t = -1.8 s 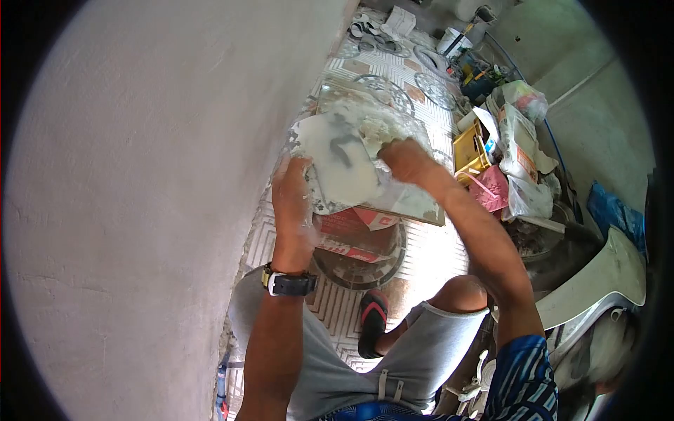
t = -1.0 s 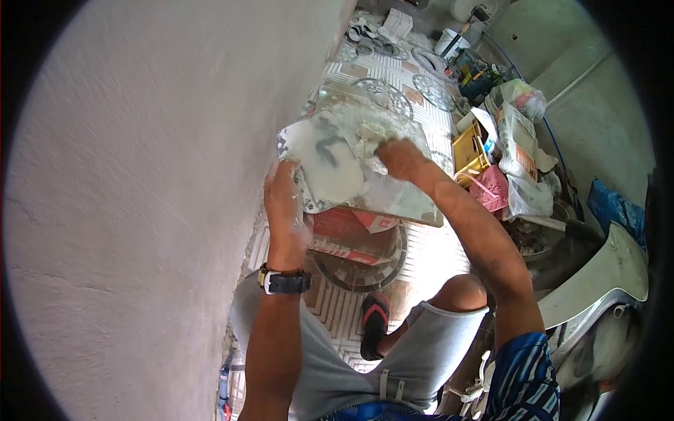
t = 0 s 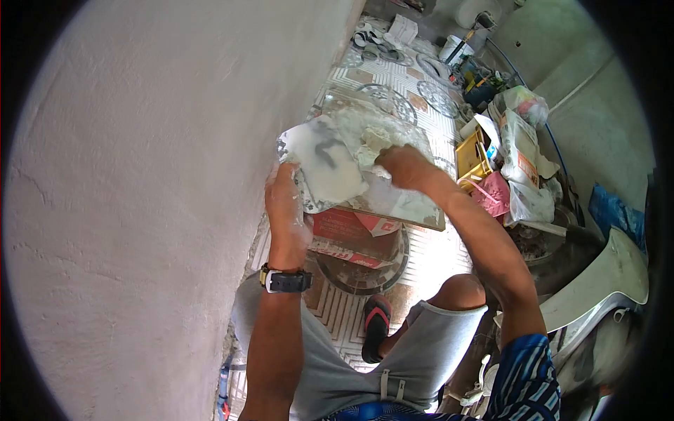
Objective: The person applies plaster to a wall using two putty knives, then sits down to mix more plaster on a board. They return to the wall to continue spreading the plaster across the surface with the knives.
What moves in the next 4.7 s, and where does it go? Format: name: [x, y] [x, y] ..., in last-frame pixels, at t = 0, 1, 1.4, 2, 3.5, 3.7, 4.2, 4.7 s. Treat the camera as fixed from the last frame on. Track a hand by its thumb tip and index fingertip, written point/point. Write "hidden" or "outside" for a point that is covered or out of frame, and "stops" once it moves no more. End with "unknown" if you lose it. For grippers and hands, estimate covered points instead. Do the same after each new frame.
wide plaster-coated putty knife with rounded corners: [321, 164] [354, 181] [361, 180] [343, 168] [336, 172] [332, 171] [331, 172] [356, 176]
metal putty knife with dark grip: [376, 167] [381, 170] [383, 202] [447, 183] [382, 172] [378, 164] [394, 146] [395, 170]
left hand: [293, 161]/[302, 154] [339, 170]/[344, 163] [349, 175]/[358, 168] [321, 160]/[329, 152] [311, 159]/[319, 152] [307, 160]/[316, 152] [304, 163]/[313, 155] [330, 170]/[339, 164]
right hand: [392, 171]/[384, 166] [409, 208]/[384, 171] [421, 232]/[384, 203] [455, 181]/[453, 179] [394, 169]/[388, 163] [393, 166]/[388, 159] [407, 155]/[409, 152] [422, 194]/[409, 170]

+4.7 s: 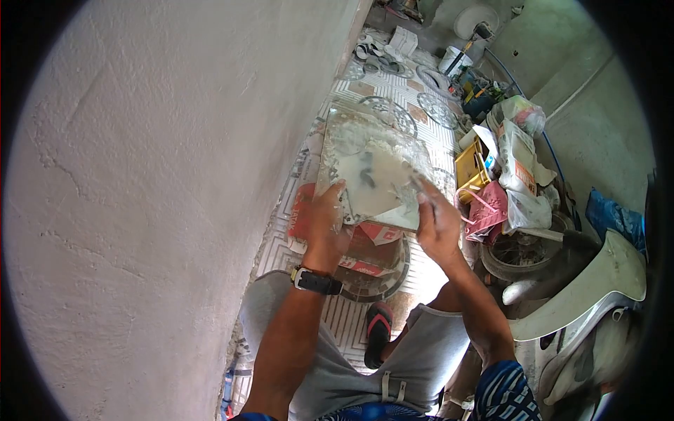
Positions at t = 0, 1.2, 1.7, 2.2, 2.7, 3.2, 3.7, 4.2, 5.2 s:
wide plaster-coated putty knife with rounded corners: [364, 186] [306, 178] [311, 179] [313, 177] [315, 180] [353, 189] [362, 197] [339, 185] [330, 183]
metal putty knife with dark grip: [400, 181] [364, 158] [360, 161] [373, 181] [406, 194] [394, 166] [408, 203] [395, 167] [387, 175]
left hand: [341, 181]/[349, 175] [274, 175]/[283, 165] [277, 176]/[288, 166] [280, 171]/[292, 164] [281, 174]/[294, 167] [324, 181]/[337, 175] [335, 187]/[348, 181] [308, 176]/[318, 173] [299, 176]/[308, 173]
right hand: [424, 202]/[412, 181] [384, 170]/[379, 156] [379, 167]/[367, 161] [391, 180]/[377, 173] [417, 193]/[414, 189] [426, 192]/[412, 173] [429, 224]/[406, 199] [426, 185]/[410, 165] [410, 184]/[392, 172]

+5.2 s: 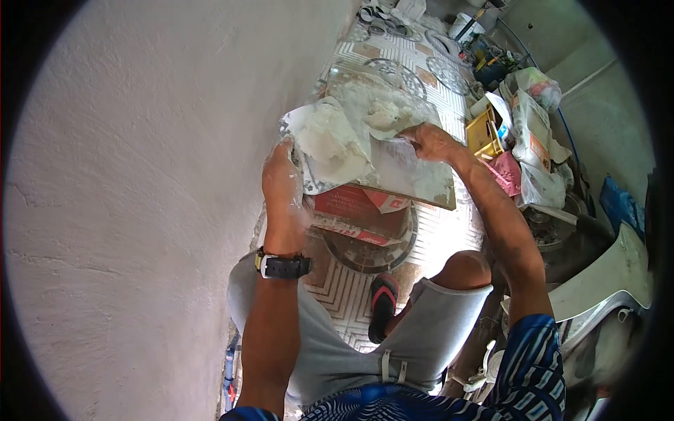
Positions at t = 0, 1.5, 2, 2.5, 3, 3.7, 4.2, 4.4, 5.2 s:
wide plaster-coated putty knife with rounded corners: [326, 145] [352, 153] [352, 155] [319, 148] [323, 145] [317, 148] [329, 145] [332, 145] hidden
metal putty knife with dark grip: [394, 138] [396, 168] [415, 150] [410, 144] [418, 169] [384, 131] [411, 173] [400, 131] [540, 131]
left hand: [289, 138]/[301, 135] [320, 146]/[339, 135] [310, 146]/[327, 137] [267, 141]/[294, 125] [265, 135]/[294, 119] [261, 137]/[293, 120] [284, 133]/[308, 119] [291, 135]/[311, 123] unknown
right hand: [420, 149]/[400, 135] [415, 199]/[398, 164] [448, 169]/[431, 141] [433, 147]/[419, 129] [440, 165]/[424, 157] [410, 137]/[394, 130] [436, 167]/[420, 161] [424, 140]/[412, 133] [557, 138]/[540, 136]

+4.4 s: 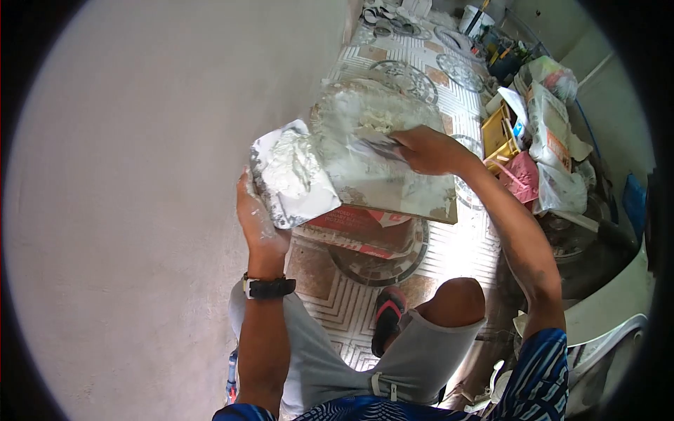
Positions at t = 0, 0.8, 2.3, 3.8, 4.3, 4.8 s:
metal putty knife with dark grip: [377, 146] [526, 137] hidden hidden hidden hidden
right hand: [403, 154]/[392, 147] [553, 144]/[530, 143] unknown

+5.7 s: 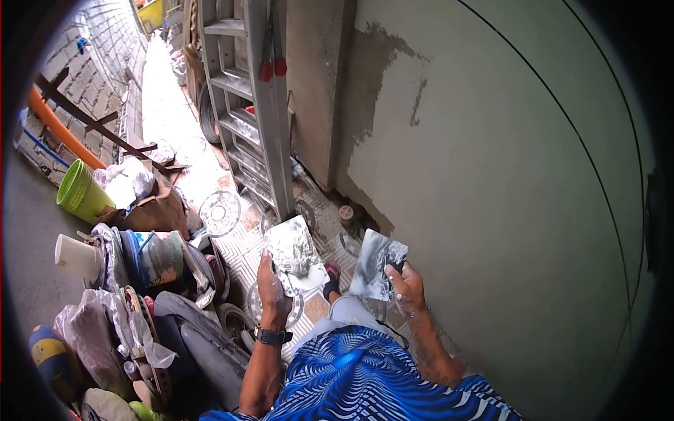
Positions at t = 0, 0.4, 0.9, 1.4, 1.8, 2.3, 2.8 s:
wide plaster-coated putty knife with rounded corners: [295, 256] [305, 165] [320, 127] [318, 107] [287, 91] [277, 101] [289, 93]
metal putty knife with dark grip: [377, 265] [380, 169] [373, 119] [361, 97] [301, 75] [277, 83] [312, 61]
left hand: [266, 251]/[281, 240] [277, 159]/[290, 154] [295, 115]/[310, 115] [298, 92]/[313, 96] [276, 76]/[290, 84] [271, 88]/[282, 92] [280, 82]/[292, 85]
right hand: [388, 268]/[384, 257] [389, 176]/[385, 169] [396, 131]/[382, 109] [380, 107]/[366, 93] [314, 83]/[304, 75] [293, 82]/[277, 81] [318, 53]/[324, 58]

